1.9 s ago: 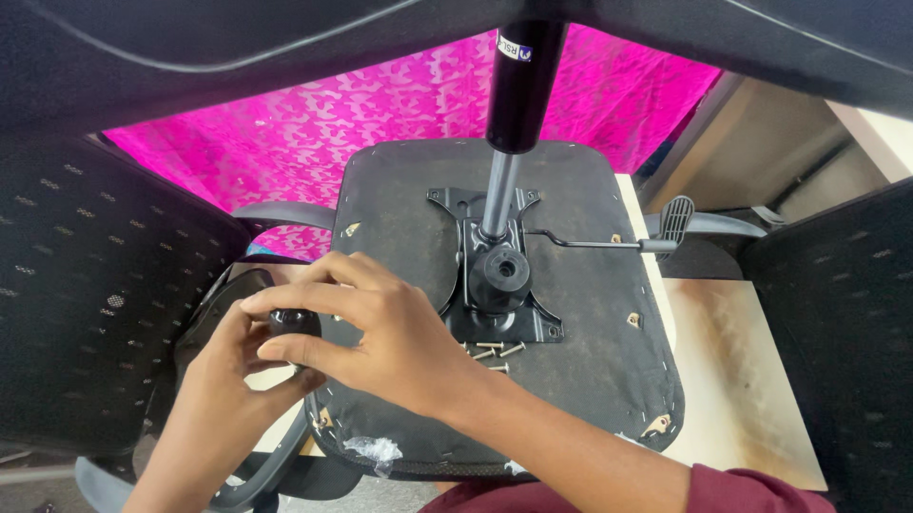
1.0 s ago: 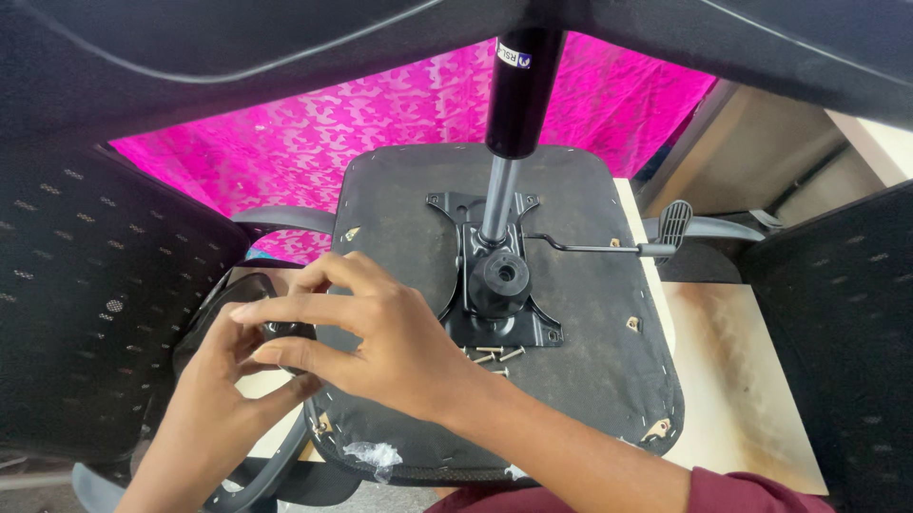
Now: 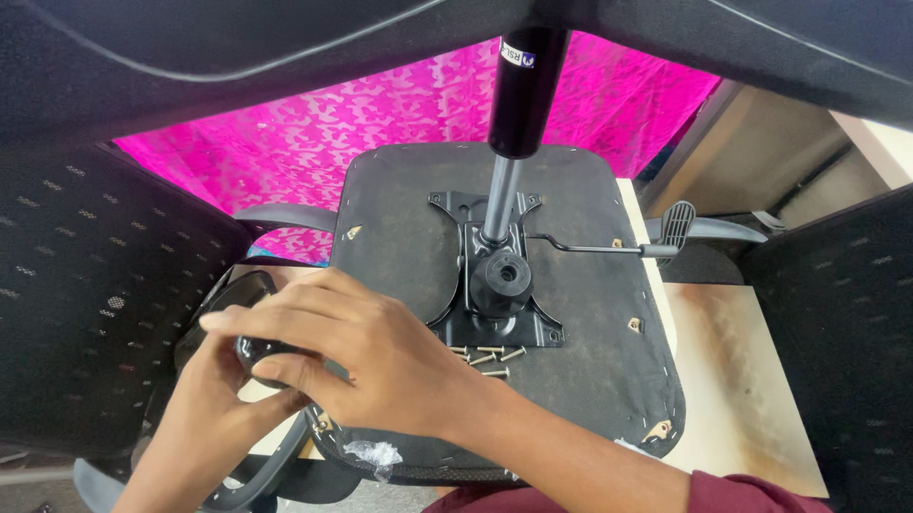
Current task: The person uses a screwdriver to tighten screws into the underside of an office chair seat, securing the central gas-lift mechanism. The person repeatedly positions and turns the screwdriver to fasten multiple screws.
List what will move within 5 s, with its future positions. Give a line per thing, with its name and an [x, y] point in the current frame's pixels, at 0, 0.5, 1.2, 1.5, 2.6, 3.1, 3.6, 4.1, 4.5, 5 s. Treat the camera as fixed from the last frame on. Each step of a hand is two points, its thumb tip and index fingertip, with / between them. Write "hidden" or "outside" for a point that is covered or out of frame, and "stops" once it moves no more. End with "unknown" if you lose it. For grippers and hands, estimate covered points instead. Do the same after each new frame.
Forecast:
black-handled screwdriver: [267, 356] [284, 343] [285, 334] [289, 335] [287, 351] [286, 349] [285, 348] [284, 356] [283, 354] [282, 348]
left hand: [313, 383]/[292, 317] [311, 382]/[298, 318] [308, 374]/[294, 319] [307, 382]/[309, 338] [308, 385]/[292, 329] [312, 389]/[296, 328] [314, 386]/[294, 316] [317, 391]/[310, 343] [308, 393]/[299, 350] [315, 385]/[294, 325]
right hand: [268, 376]/[230, 330] [267, 359]/[242, 319] [283, 353]/[249, 300] [276, 333]/[244, 278] [280, 376]/[246, 329] [277, 374]/[249, 331] [279, 365]/[242, 321] [269, 377]/[231, 333] [269, 379]/[233, 334] [267, 371]/[230, 322]

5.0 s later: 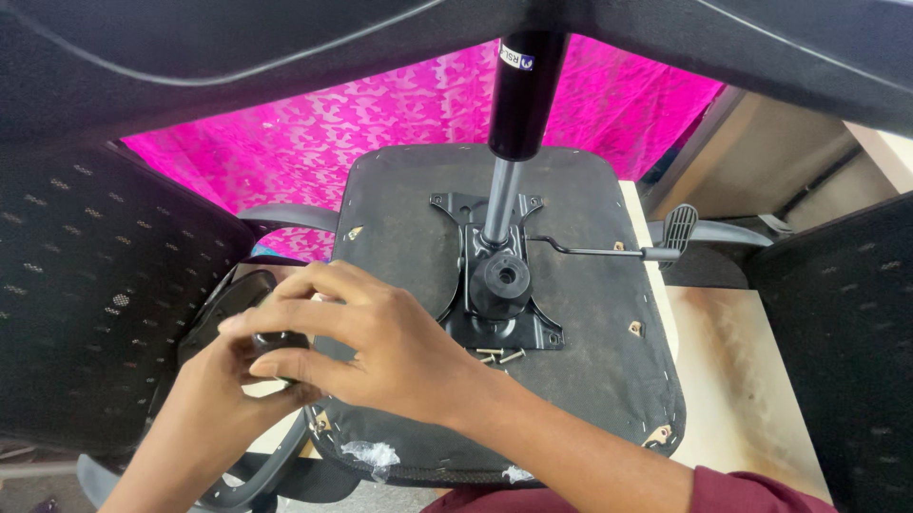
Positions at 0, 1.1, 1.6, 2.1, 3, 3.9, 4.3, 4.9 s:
left hand: [314, 386]/[294, 326] [306, 382]/[305, 326] [300, 392]/[303, 327] [293, 399]/[302, 354] [299, 394]/[306, 346] [297, 387]/[296, 329] [306, 389]/[299, 334] [299, 396]/[307, 368]
right hand: [265, 372]/[229, 323] [286, 351]/[238, 302] [289, 348]/[239, 295] [280, 362]/[232, 309] [273, 345]/[236, 287] [287, 342]/[245, 290] [266, 375]/[235, 318] [268, 364]/[226, 316]

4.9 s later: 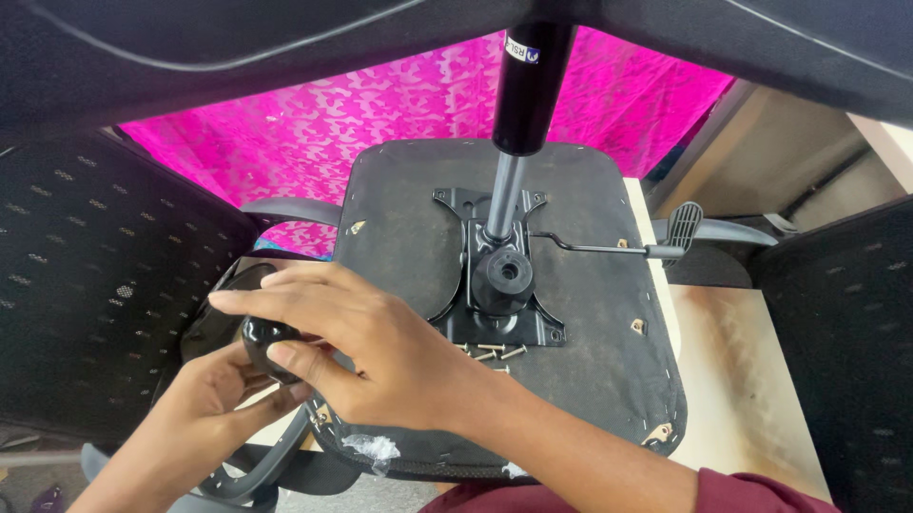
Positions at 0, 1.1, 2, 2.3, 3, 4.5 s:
black-handled screwdriver: [271, 349] [279, 345] [259, 389] [253, 376] [265, 376] [387, 243]
black plastic armrest: [272, 462] [272, 462] [272, 462] [272, 462] [272, 462] [291, 448]
left hand: [299, 392]/[307, 363] [302, 389]/[295, 342] [283, 413]/[283, 379] [283, 414]/[294, 379] [296, 407]/[298, 370] [373, 394]/[355, 378]
right hand: [268, 360]/[225, 311] [267, 372]/[230, 317] [250, 417]/[203, 375] [244, 390]/[202, 357] [257, 414]/[223, 367] [378, 213]/[368, 174]

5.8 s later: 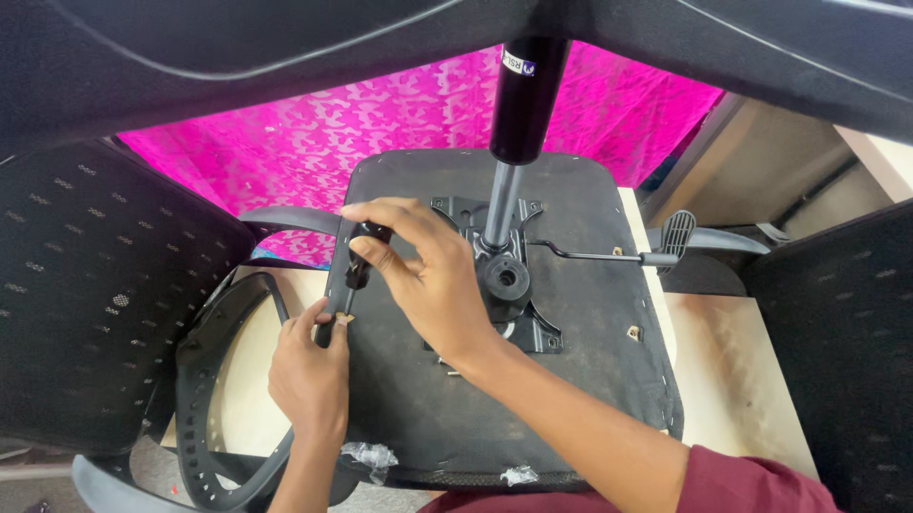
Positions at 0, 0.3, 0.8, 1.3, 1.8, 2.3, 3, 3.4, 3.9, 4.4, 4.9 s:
black-handled screwdriver: [361, 262] [345, 269] [339, 265] [311, 256] [308, 243] [304, 248] [312, 244] [322, 246] [327, 239] [330, 244] [316, 242]
black plastic armrest: [274, 467] [271, 466] [270, 459] [275, 450] [278, 437] [276, 431] [275, 430] [273, 429] [275, 420] [273, 427] [286, 402]
left hand: [343, 320]/[323, 302] [343, 319]/[329, 302] [345, 317]/[334, 314] [343, 319]/[332, 310] [342, 319]/[333, 314] [341, 319]/[328, 314] [341, 319]/[329, 309] [340, 315]/[332, 309] [343, 314]/[334, 311] [344, 313]/[333, 310] [323, 291]/[287, 256]
right hand: [356, 247]/[348, 213] [336, 263]/[324, 228] [323, 257]/[311, 224] [285, 250]/[273, 211] [292, 237]/[272, 200] [290, 249]/[263, 216] [301, 237]/[279, 191] [296, 247]/[294, 209] [303, 240]/[298, 205] [310, 232]/[301, 196] [310, 219]/[291, 179]

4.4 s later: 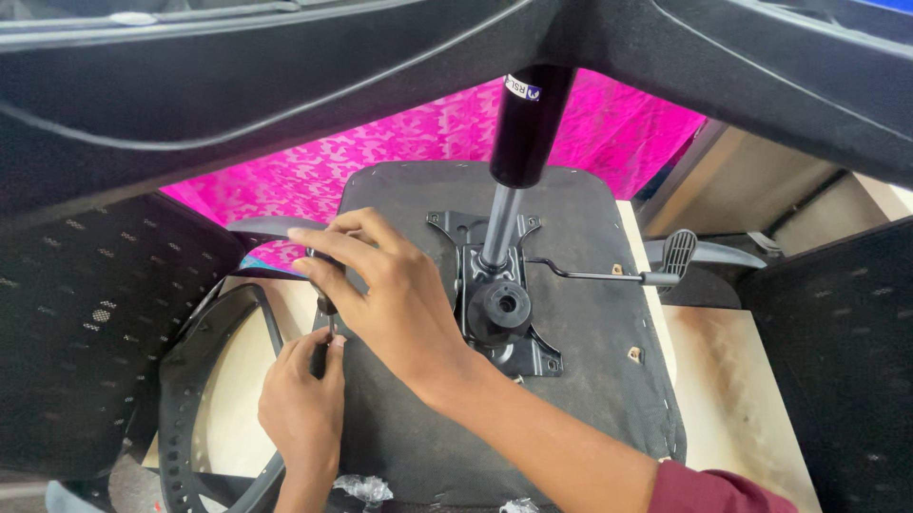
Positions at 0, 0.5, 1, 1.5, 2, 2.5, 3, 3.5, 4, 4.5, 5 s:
black plastic armrest: [264, 483] [282, 487] stops
left hand: [337, 339]/[326, 335] [316, 322]/[280, 286] [334, 304]/[307, 263] [336, 303]/[309, 244] [337, 304]/[322, 257] [335, 299]/[306, 255] [331, 303]/[302, 265] [334, 300]/[289, 256] [338, 297]/[295, 251] [344, 294]/[299, 242] [348, 293]/[312, 238]
right hand: [305, 268]/[296, 230] [305, 256]/[286, 214] [287, 269]/[275, 220] [301, 268]/[281, 212] [317, 258]/[303, 192] [309, 255]/[295, 200] [297, 282]/[295, 223] [289, 292]/[287, 229] [306, 294]/[301, 248] [308, 278]/[301, 233] [309, 255]/[298, 207]

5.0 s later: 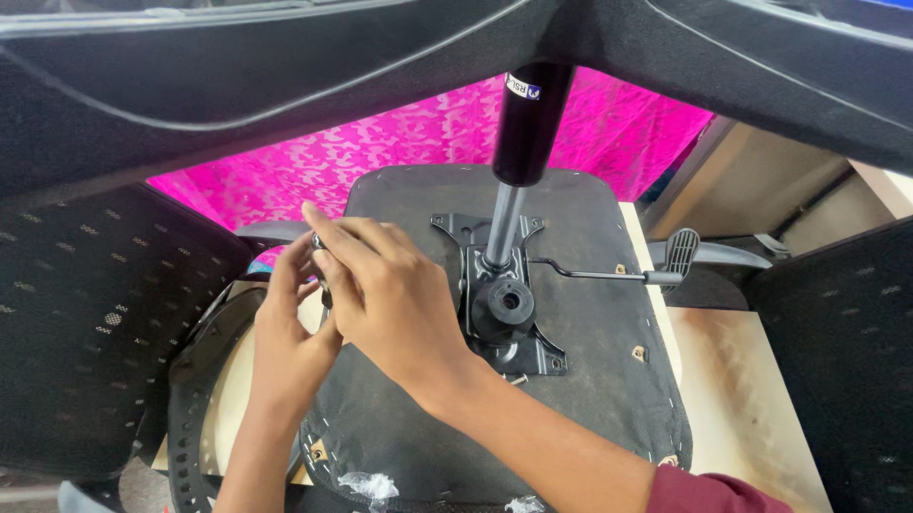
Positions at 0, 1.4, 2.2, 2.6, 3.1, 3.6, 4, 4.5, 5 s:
black-handled screwdriver: [322, 268] [322, 252] [330, 259] [331, 266] [330, 269] [345, 268] [354, 268] [359, 274] [361, 268]
left hand: [352, 289]/[316, 235] [340, 283]/[309, 243] [347, 291]/[321, 241] [349, 296]/[323, 251] [349, 296]/[326, 256] [353, 295]/[319, 250] [359, 295]/[327, 251] [378, 293]/[339, 241] [372, 292]/[345, 240]
right hand: [313, 249]/[302, 202] [317, 250]/[309, 193] [330, 248]/[315, 192] [331, 256]/[314, 203] [323, 255]/[310, 198] [331, 278]/[327, 218] [342, 278]/[339, 216] [360, 287]/[350, 236] [358, 272]/[340, 213]

